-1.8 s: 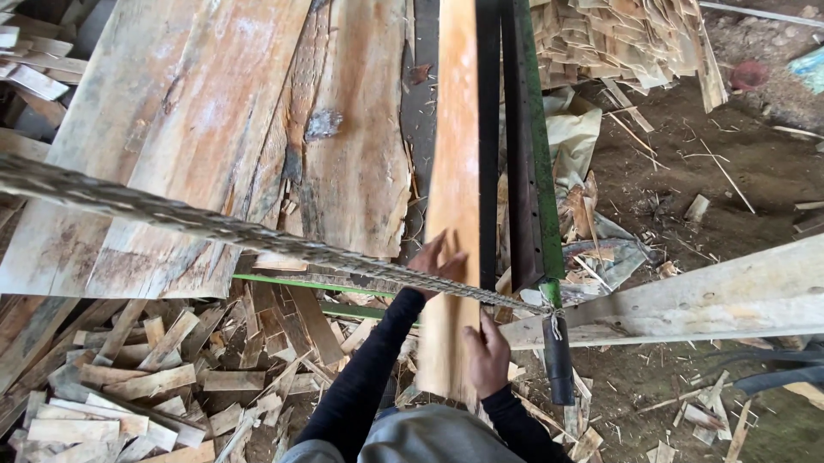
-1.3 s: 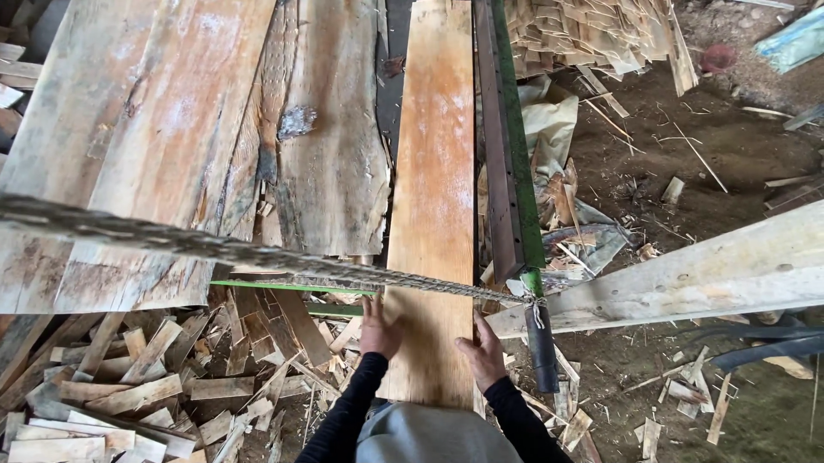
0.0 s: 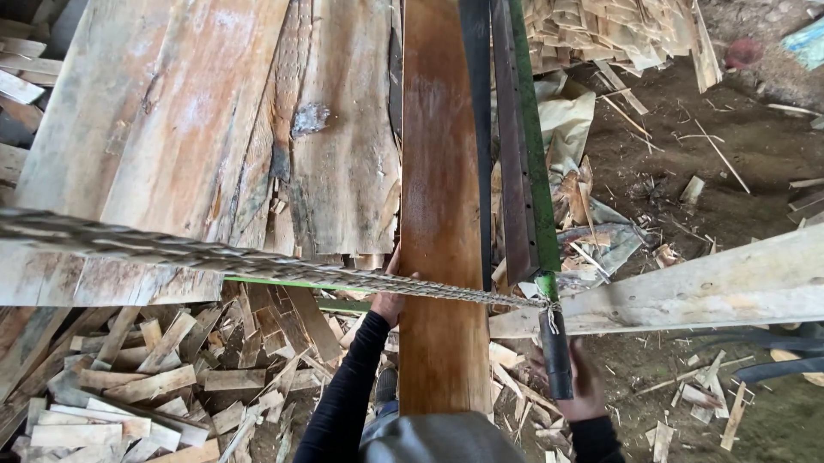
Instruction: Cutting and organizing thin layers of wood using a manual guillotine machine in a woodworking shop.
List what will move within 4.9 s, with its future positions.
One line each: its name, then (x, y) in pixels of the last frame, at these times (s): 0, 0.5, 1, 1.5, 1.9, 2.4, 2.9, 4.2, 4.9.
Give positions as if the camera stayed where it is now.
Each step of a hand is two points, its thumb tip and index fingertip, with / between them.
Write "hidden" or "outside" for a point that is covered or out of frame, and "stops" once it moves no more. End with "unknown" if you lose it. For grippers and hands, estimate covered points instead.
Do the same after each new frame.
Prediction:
green guillotine blade arm with black handle: (527, 186) (530, 187) (529, 181) (538, 186) (536, 186) (533, 189) (520, 196) (518, 205) (527, 202)
wide orange-brown veneer sheet: (442, 212) (456, 206) (469, 214) (486, 218) (490, 204) (486, 202) (478, 204) (482, 205) (458, 353)
left hand: (419, 276)/(403, 244) (422, 330)/(411, 307) (437, 359)/(424, 331) (465, 328)/(450, 308) (479, 303)/(464, 286) (477, 300)/(467, 284) (474, 289)/(461, 283) (466, 250)/(461, 220) (470, 265)/(469, 255)
right hand: (572, 344)/(552, 331) (532, 346)/(540, 333) (534, 333)/(542, 319) (546, 336)/(553, 324) (547, 338)/(555, 327) (537, 340)/(540, 328) (523, 340)/(528, 329) (514, 346)/(525, 335) (534, 347)/(540, 337)

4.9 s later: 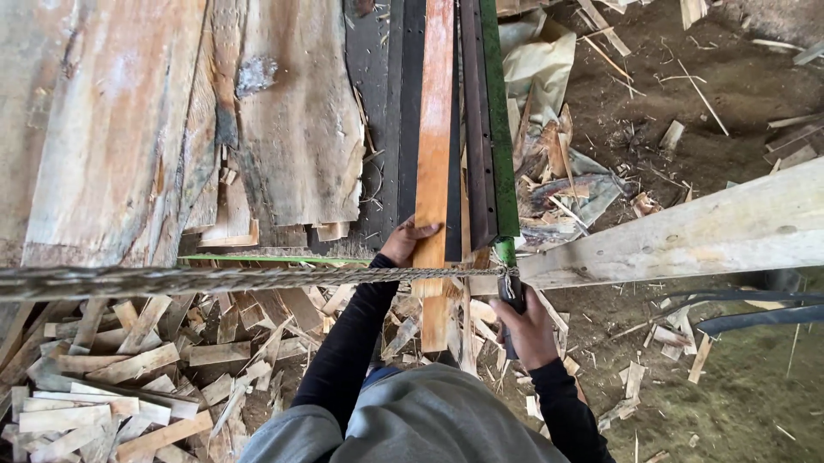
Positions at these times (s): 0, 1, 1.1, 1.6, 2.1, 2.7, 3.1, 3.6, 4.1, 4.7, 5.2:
green guillotine blade arm with black handle: (491, 154) (492, 161) (492, 161) (492, 161) (492, 161) (492, 161) (492, 161) (492, 161) (488, 183) (494, 178) (486, 173)
wide orange-brown veneer sheet: (434, 322) (434, 322) (434, 322) (434, 322) (434, 322) (434, 322) (434, 322) (434, 322) (446, 289) (466, 222) (447, 222)
narrow orange veneer strip: (435, 141) (434, 166) (433, 168) (383, 182) (293, 217) (312, 348) (353, 310) (295, 302) stops
left hand: (434, 225)/(435, 214) (438, 206)/(437, 201) (440, 204)/(436, 200) (390, 198)/(388, 199) (347, 249)/(351, 250) (406, 354)/(417, 346) (396, 323)/(405, 325) (363, 322)/(369, 315) (535, 373)/(533, 351) (543, 356)/(535, 353) (532, 335)/(519, 338)
right hand: (496, 305)/(504, 294) (467, 342)/(467, 319) (473, 345)/(472, 325) (491, 313)/(494, 307) (487, 303)/(491, 286) (553, 352)/(551, 337) (529, 362)/(524, 355) (437, 360)/(437, 346) (459, 362)/(461, 355) (436, 375)/(442, 373) (425, 340)/(424, 345)

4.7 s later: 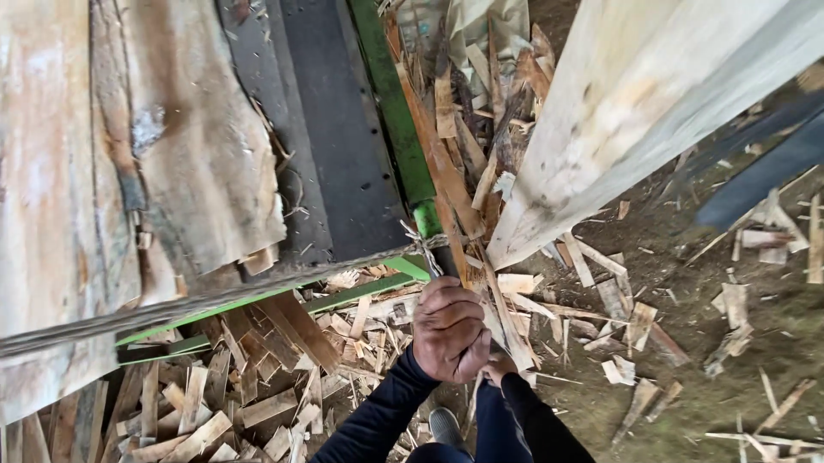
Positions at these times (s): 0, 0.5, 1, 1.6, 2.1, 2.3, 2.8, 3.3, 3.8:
green guillotine blade arm with black handle: (399, 135) (395, 129) (401, 112) (395, 91) (418, 89) stops
wide orange-brown veneer sheet: (444, 193) (432, 199) (454, 206) (434, 201) (335, 215) (361, 193) (207, 100) (219, 183) (195, 228)
left hand: (489, 332)/(482, 330) (485, 306)/(475, 314) (498, 329)/(493, 324) (410, 351)/(436, 351) (341, 60)/(410, 81) (422, 52)/(458, 53) (307, 91)/(309, 42) (269, 228)/(280, 220) (307, 291)/(303, 270)
right hand: (478, 363)/(486, 359) (461, 328)/(463, 333) (495, 302)/(496, 308) (502, 197)/(509, 202) (453, 289)/(461, 279) (449, 317)/(454, 289) (346, 388)/(333, 337) (372, 418)/(368, 383) (364, 330)/(369, 294)

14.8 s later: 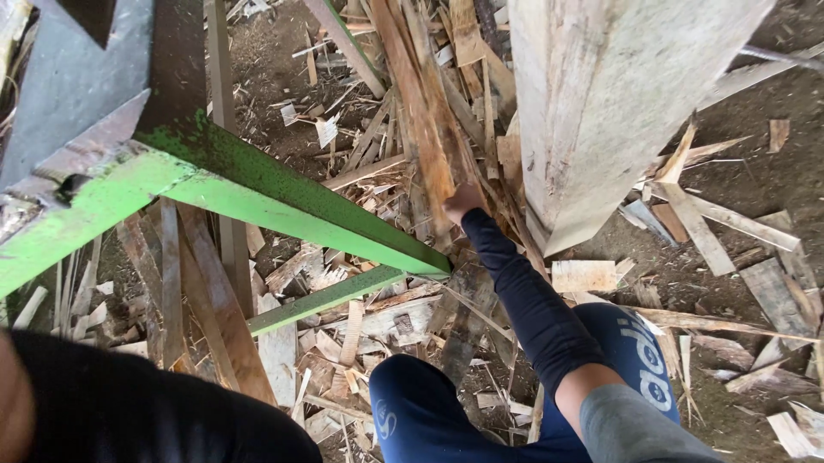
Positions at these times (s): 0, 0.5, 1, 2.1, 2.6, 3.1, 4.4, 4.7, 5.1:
straight splintery veneer offcut: (425, 116) (404, 115) (374, 27) hidden hidden outside outside outside outside
right hand: (450, 199)/(458, 200) (433, 203)/(438, 198) (429, 193)/(455, 148) unknown

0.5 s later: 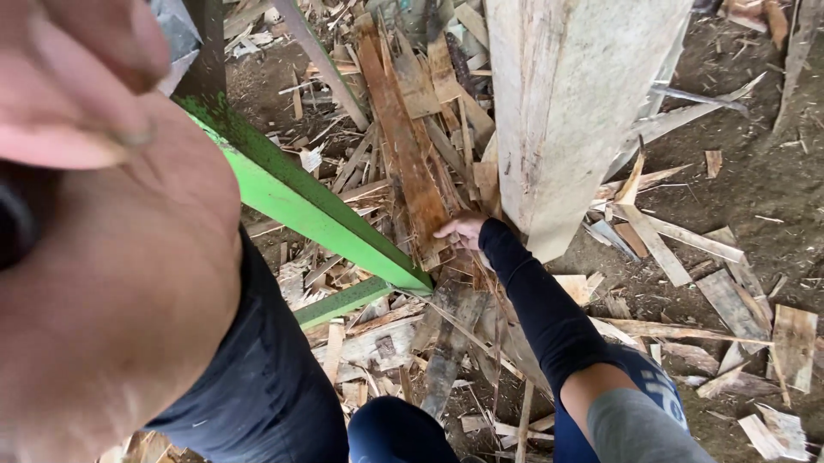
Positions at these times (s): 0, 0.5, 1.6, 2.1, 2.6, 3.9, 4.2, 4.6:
straight splintery veneer offcut: (409, 161) (389, 95) hidden hidden outside outside outside outside
right hand: (434, 236)/(438, 232) (431, 227)/(453, 190) unknown

